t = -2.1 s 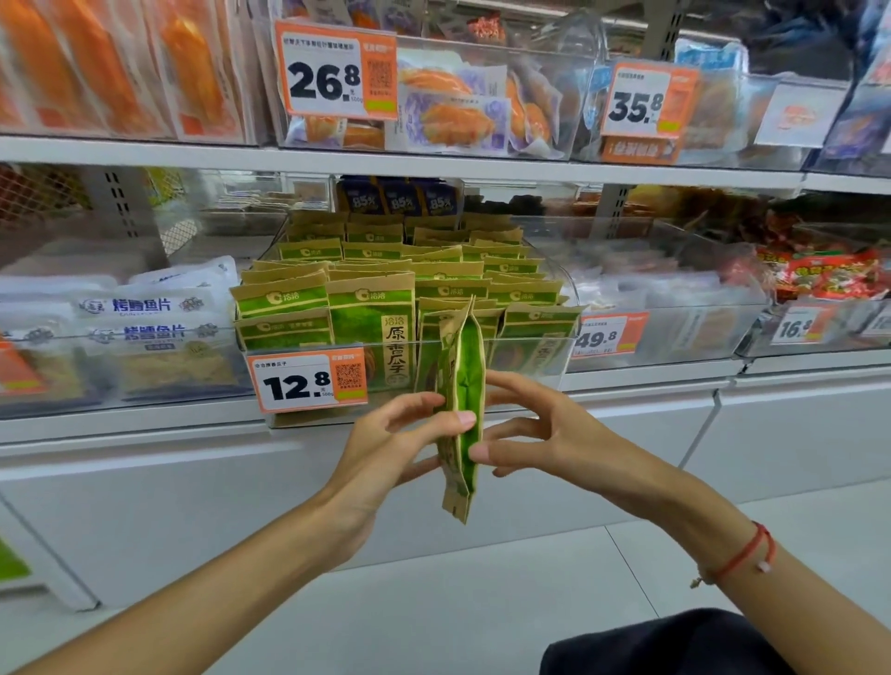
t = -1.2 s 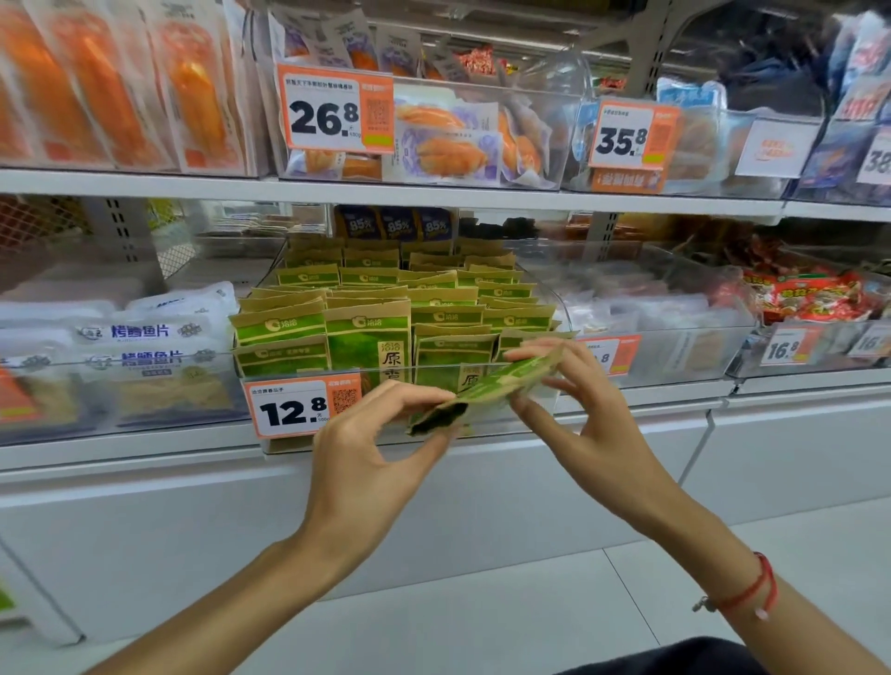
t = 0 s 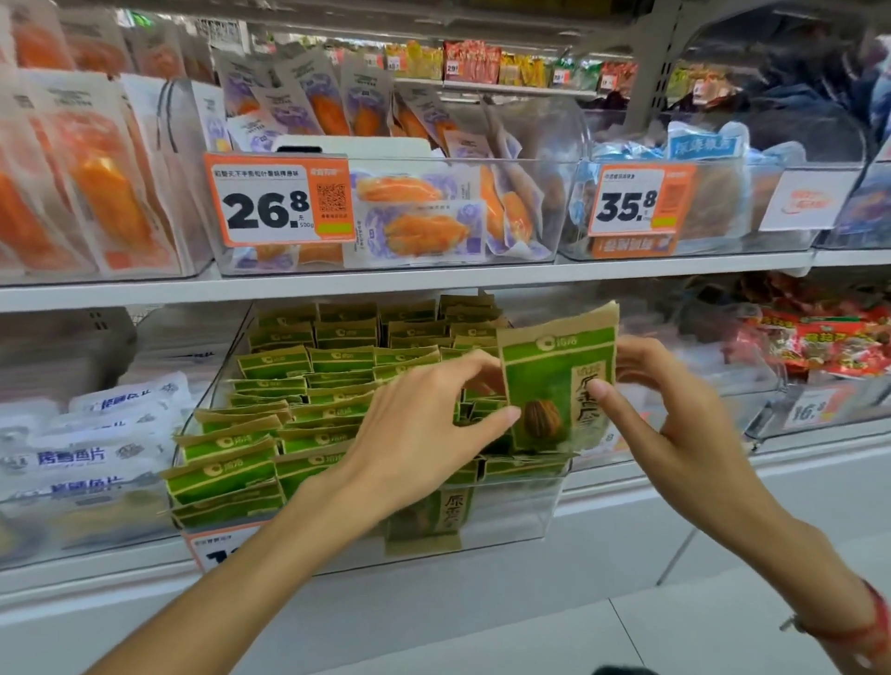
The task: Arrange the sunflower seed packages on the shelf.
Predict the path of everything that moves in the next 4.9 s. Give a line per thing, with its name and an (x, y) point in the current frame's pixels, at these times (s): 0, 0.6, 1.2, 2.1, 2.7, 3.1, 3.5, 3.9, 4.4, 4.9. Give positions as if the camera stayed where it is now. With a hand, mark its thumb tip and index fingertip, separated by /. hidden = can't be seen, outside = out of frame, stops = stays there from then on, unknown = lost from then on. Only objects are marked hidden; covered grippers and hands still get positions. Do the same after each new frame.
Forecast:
green sunflower seed packet: (558, 385) (526, 408) (519, 441) (521, 413) (520, 452) hidden hidden hidden hidden hidden
green sunflower seed packet: hidden hidden hidden hidden hidden hidden hidden (504, 428) (546, 372) (512, 524)
left hand: (528, 407)/(519, 367) (497, 410)/(483, 368) (506, 421)/(511, 408) (513, 401)/(492, 400) (520, 422)/(531, 415) (510, 404)/(496, 359) (525, 434)/(502, 384) (524, 453)/(502, 390) (532, 418)/(510, 329) (489, 561)/(484, 502)
right hand: (595, 384)/(580, 356) (551, 399)/(547, 381) (531, 433)/(531, 408) (536, 412)/(538, 409) (532, 467)/(534, 457) (520, 401)/(515, 379) (515, 424)/(510, 416) (517, 408)/(511, 401) (600, 334)/(596, 322) (543, 475)/(540, 460)

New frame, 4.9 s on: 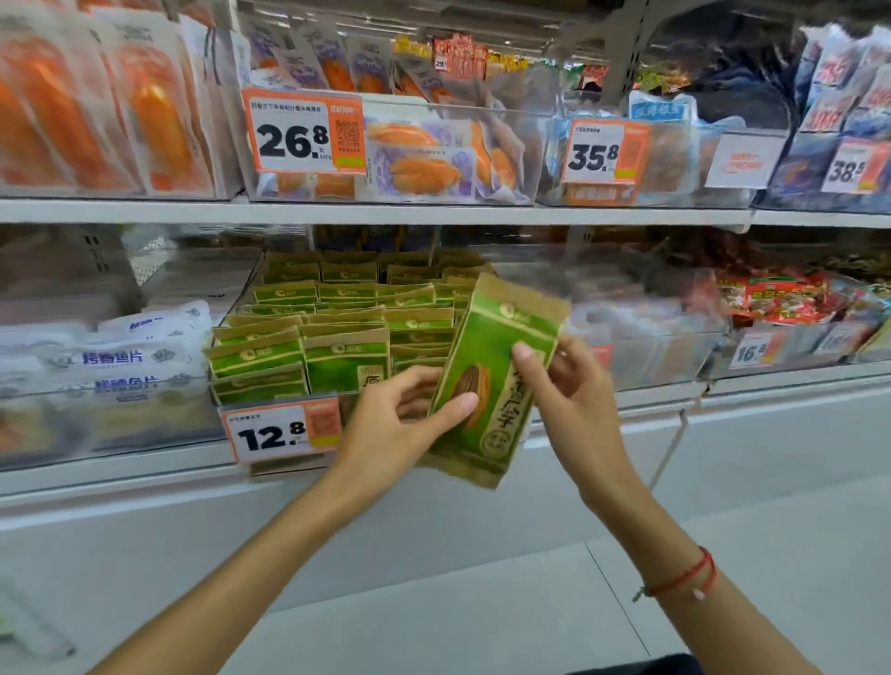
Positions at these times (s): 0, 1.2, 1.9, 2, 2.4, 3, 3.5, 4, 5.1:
green sunflower seed packet: (494, 380) (410, 454) (414, 471) (413, 472) (409, 458) (434, 414) (421, 416) (443, 459) (448, 422)
left hand: (477, 400)/(472, 369) (384, 431)/(373, 396) (421, 463)/(407, 414) (419, 463)/(406, 414) (420, 451)/(393, 401) (398, 432)/(375, 380) (421, 451)/(405, 402) (445, 485)/(443, 441) (416, 436)/(414, 392)
right hand: (519, 342)/(517, 334) (421, 453)/(411, 411) (435, 422)/(405, 426) (431, 428)/(404, 420) (421, 516)/(401, 407) (465, 424)/(466, 374) (424, 427)/(450, 367) (466, 415)/(430, 394) (465, 425)/(460, 387)

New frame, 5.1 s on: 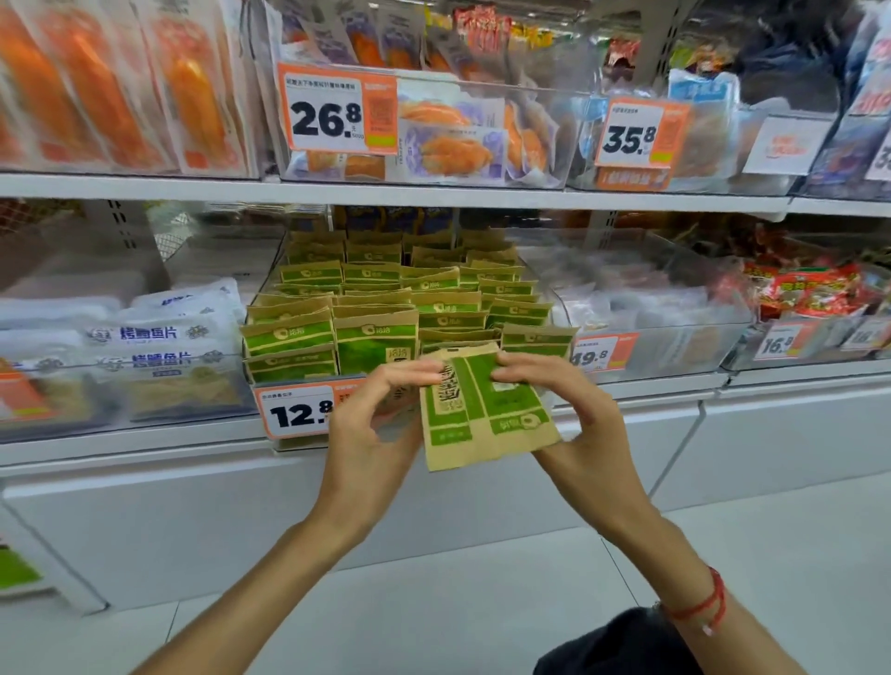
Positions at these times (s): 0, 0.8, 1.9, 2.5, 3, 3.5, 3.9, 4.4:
green sunflower seed packet: (480, 404) (556, 229) (524, 300) (528, 308) (521, 329) (525, 334) (529, 310) hidden
left hand: (446, 416)/(448, 373) (527, 243)/(526, 204) (505, 287)/(506, 261) (521, 298)/(515, 294) (519, 301)/(520, 297) (517, 309)/(525, 301) (516, 292)/(520, 295) (510, 294)/(512, 283)
right hand: (498, 407)/(493, 369) (580, 242)/(569, 203) (538, 322)/(530, 283) (544, 296)/(544, 269) (529, 311)/(521, 308) (531, 336)/(532, 319) (532, 307)/(518, 296) (531, 295)/(536, 318)

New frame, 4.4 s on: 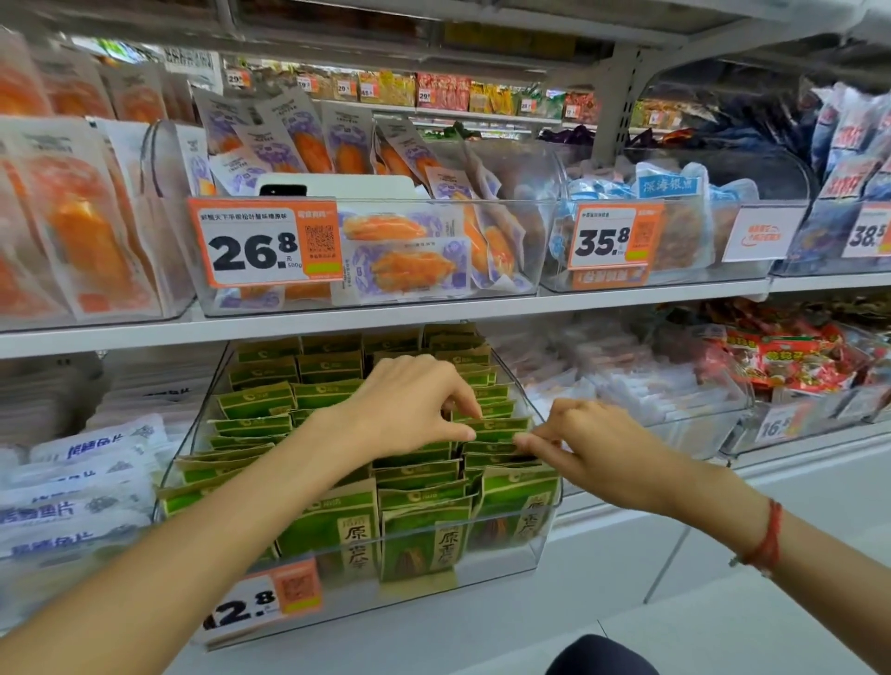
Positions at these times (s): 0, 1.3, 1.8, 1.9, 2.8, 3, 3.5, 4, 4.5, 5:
green sunflower seed packet: hidden (487, 417) (512, 404) (519, 402) (377, 655) outside outside (360, 633) (361, 589) (413, 625)
left hand: (485, 428)/(487, 408) (476, 394)/(468, 384) (449, 398)/(461, 353) (479, 413)/(470, 348) (370, 667)/(343, 579) outside/(363, 606) outside/(378, 618) outside/(325, 563) (354, 643)/(290, 560) outside/(405, 618)
right hand: (510, 434)/(518, 449) (493, 425)/(497, 415) (530, 379)/(530, 366) (545, 372)/(546, 368) (384, 620)/(389, 590) (390, 650)/(365, 627) (395, 639)/(358, 630) (411, 662)/(399, 610) (421, 613)/(407, 571) (449, 594)/(433, 574)

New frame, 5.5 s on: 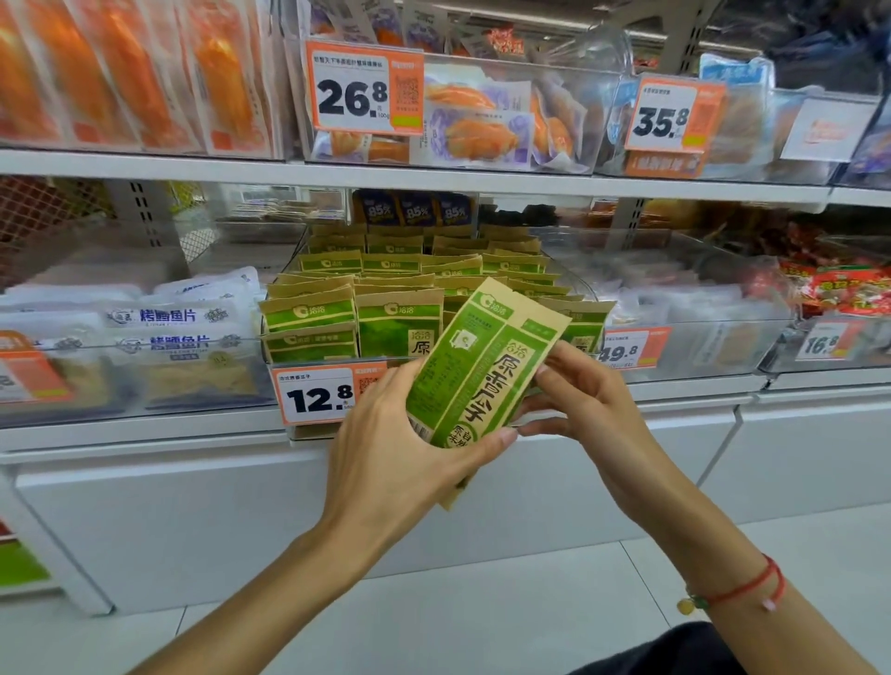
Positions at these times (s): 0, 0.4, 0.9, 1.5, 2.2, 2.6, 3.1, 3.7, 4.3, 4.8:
green sunflower seed packet: (482, 383) (489, 399) (523, 374) (662, 162) (628, 216) (546, 274) (528, 322) (538, 320) hidden hidden
green sunflower seed packet: hidden hidden hidden hidden (531, 245) (531, 245) (531, 245) (542, 280) (567, 209) (516, 141)
left hand: (519, 435)/(456, 357) (507, 400)/(534, 404) (504, 399)/(496, 361) (512, 248)/(528, 235) (535, 258)/(531, 258) (523, 247)/(516, 250) (529, 253)/(524, 251) (521, 275)/(527, 258) (512, 255)/(534, 210) (491, 176)/(489, 148)
right hand: (529, 363)/(501, 345) (509, 367)/(484, 370) (541, 342)/(541, 323) (643, 197)/(650, 167) (615, 238)/(606, 229) (564, 261)/(551, 232) (525, 307)/(515, 307) (542, 288)/(544, 283) (588, 206)/(596, 216) (544, 149)/(537, 134)

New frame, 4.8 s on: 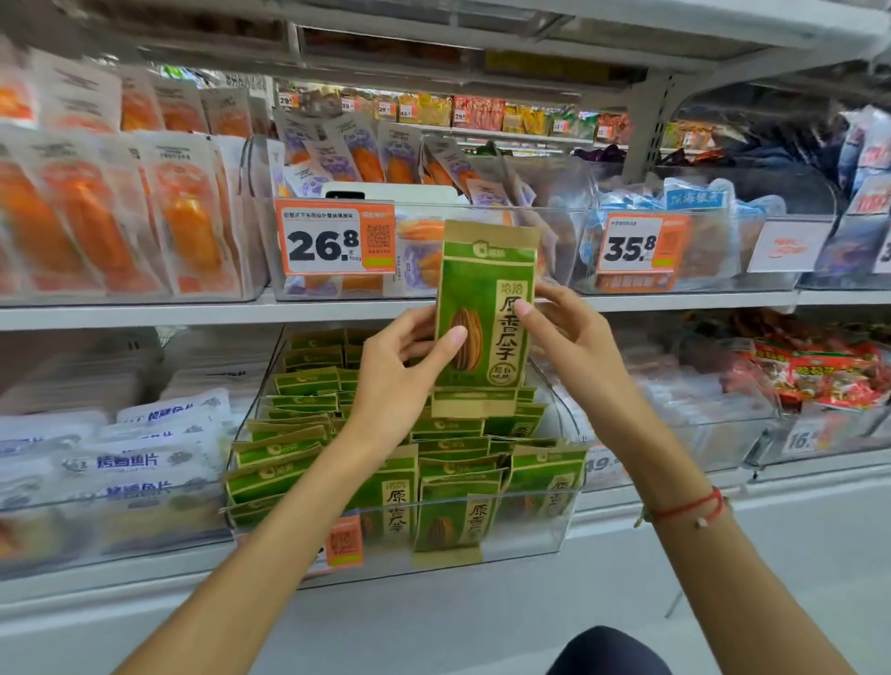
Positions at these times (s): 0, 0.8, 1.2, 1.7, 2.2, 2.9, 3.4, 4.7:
green sunflower seed packet: (483, 319) (458, 413) (437, 581) (444, 652) (404, 656) (385, 572) (412, 591) (394, 625)
left hand: (462, 332)/(459, 302) (475, 433)/(429, 337) (434, 579)/(419, 496) (478, 574)/(433, 538) (408, 583)/(395, 538) (357, 531)/(359, 480) (426, 576)/(402, 523) (388, 546)/(405, 533)
right hand: (514, 305)/(507, 286) (462, 375)/(453, 346) (437, 494)/(433, 452) (460, 517)/(453, 507) (427, 565)/(417, 534) (430, 546)/(447, 498) (398, 577)/(445, 481) (406, 626)/(406, 485)

